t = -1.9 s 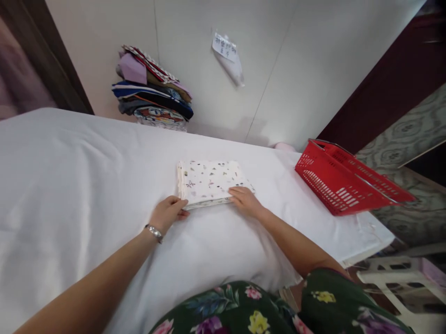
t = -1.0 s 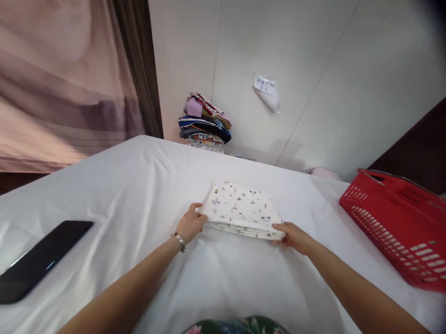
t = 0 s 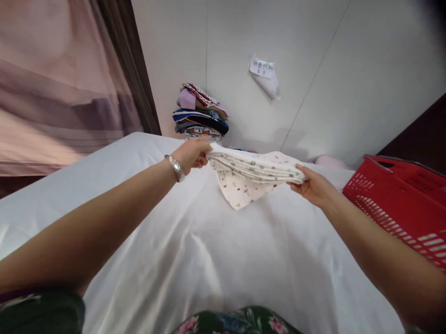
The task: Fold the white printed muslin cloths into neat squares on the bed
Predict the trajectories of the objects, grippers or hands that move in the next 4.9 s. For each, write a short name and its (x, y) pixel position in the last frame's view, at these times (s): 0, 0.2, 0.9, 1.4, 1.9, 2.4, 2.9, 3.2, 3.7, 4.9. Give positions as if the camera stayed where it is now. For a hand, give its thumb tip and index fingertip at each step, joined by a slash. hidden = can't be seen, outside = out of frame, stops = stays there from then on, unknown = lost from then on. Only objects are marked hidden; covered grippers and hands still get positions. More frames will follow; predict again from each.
white printed muslin cloth: (249, 175) (255, 202) (258, 213) (256, 212) (256, 213) (249, 159) (240, 222) (239, 223) (237, 227) (232, 229)
left hand: (213, 151)/(211, 143) (221, 205)/(217, 198) (235, 184)/(227, 179) (241, 182)/(236, 174) (241, 182)/(237, 174) (219, 166)/(219, 155) (203, 249)/(215, 248) (209, 226)/(210, 222) (213, 206)/(206, 197) (212, 207)/(209, 198)
right hand: (296, 167)/(291, 167) (294, 200)/(290, 201) (294, 230)/(288, 231) (282, 194)/(284, 184) (283, 198)/(278, 193) (292, 176)/(288, 170) (284, 245)/(270, 239) (273, 240)/(266, 232) (223, 194)/(218, 191) (212, 194)/(212, 193)

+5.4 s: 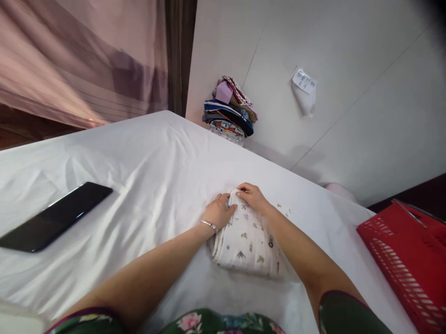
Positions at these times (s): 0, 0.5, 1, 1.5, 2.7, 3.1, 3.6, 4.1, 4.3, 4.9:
white printed muslin cloth: (249, 237) (249, 237) (248, 236) (249, 235) (257, 239) (255, 237) (255, 239) (258, 243) (257, 243) (256, 238)
left hand: (234, 205)/(229, 196) (234, 206)/(229, 197) (234, 206)/(228, 197) (234, 205)/(228, 195) (234, 197)/(230, 196) (234, 194)/(235, 193) (229, 189)/(228, 189) (237, 201)/(228, 197) (238, 199)/(232, 195) (248, 195)/(245, 194)
right hand: (238, 194)/(236, 192) (234, 195)/(229, 190) (236, 197)/(229, 196) (238, 196)/(233, 191) (252, 213)/(243, 210) (248, 205)/(242, 202) (251, 201)/(247, 193) (259, 216)/(251, 207) (257, 213)/(247, 205) (256, 202)/(252, 189)

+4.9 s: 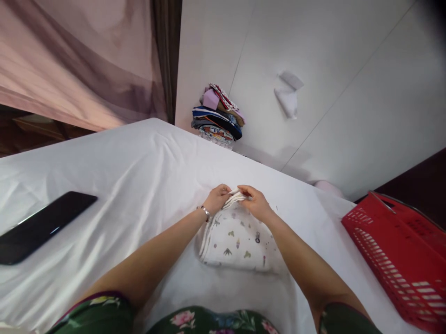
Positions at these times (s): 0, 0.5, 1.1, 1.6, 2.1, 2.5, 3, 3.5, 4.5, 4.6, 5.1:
white printed muslin cloth: (241, 235) (242, 237) (245, 238) (248, 238) (249, 243) (247, 242) (251, 247) (250, 251) (285, 206) (288, 207) (284, 210)
left hand: (233, 195)/(232, 194) (233, 197)/(235, 195) (224, 206)/(215, 204) (238, 206)/(233, 196) (244, 212)/(240, 198) (238, 198)/(235, 205) (251, 206)/(252, 210) (254, 214)/(258, 213) (250, 221)/(252, 185) (250, 220)/(255, 191) (240, 203)/(243, 198)
right hand: (241, 201)/(237, 189) (243, 203)/(240, 195) (261, 226)/(255, 222) (259, 215)/(252, 209) (258, 214)/(251, 209) (259, 224)/(250, 220) (260, 219)/(252, 213) (262, 220)/(253, 216) (323, 185)/(328, 173) (321, 186)/(327, 174) (323, 192)/(329, 181)

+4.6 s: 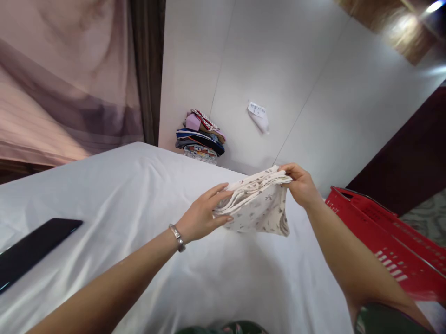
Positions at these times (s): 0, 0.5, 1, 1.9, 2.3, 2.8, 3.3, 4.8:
white printed muslin cloth: (256, 201) (255, 205) (242, 205) (226, 222) (228, 225) (223, 226) (221, 228) (227, 227)
left hand: (229, 216)/(231, 192) (220, 204)/(223, 200) (229, 174)/(230, 160) (197, 245)/(214, 243) (226, 230)/(224, 229) (251, 239)/(240, 234) (248, 233)/(239, 234) (254, 236)/(246, 243)
right hand: (277, 182)/(280, 174) (281, 187)/(285, 179) (271, 180)/(271, 164) (254, 255)/(245, 247) (258, 250)/(247, 240) (244, 205)/(244, 207) (238, 200)/(241, 202) (250, 209)/(253, 214)

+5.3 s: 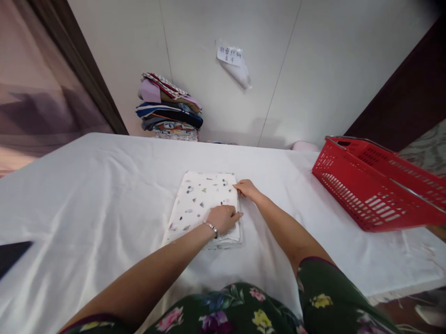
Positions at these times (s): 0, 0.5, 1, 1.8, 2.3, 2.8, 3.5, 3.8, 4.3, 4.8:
left hand: (242, 213)/(232, 220) (232, 219)/(235, 223) (200, 216)/(202, 204) (199, 226)/(200, 211) (206, 221)/(205, 205) (210, 222)/(209, 207) (216, 241)/(216, 233) (225, 241)/(224, 238) (217, 241)/(218, 237) (211, 239)/(212, 239)
right hand: (233, 185)/(237, 188) (231, 195)/(236, 197) (232, 202)/(234, 199) (208, 206)/(215, 190) (208, 186)/(216, 177) (217, 183)/(222, 176) (242, 224)/(247, 233) (236, 230)/(243, 236) (239, 231)/(245, 234) (234, 238)/(230, 236)

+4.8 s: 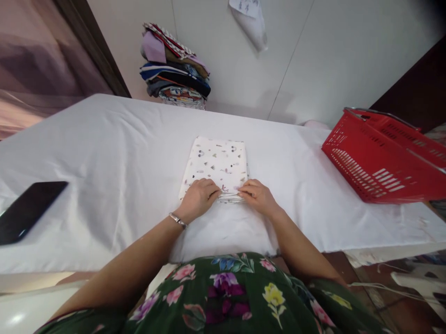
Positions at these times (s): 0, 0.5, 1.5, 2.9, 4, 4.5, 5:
left hand: (220, 192)/(221, 194) (215, 193)/(216, 193) (214, 197)/(215, 192) (213, 190)/(212, 192) (212, 192)/(215, 194) stops

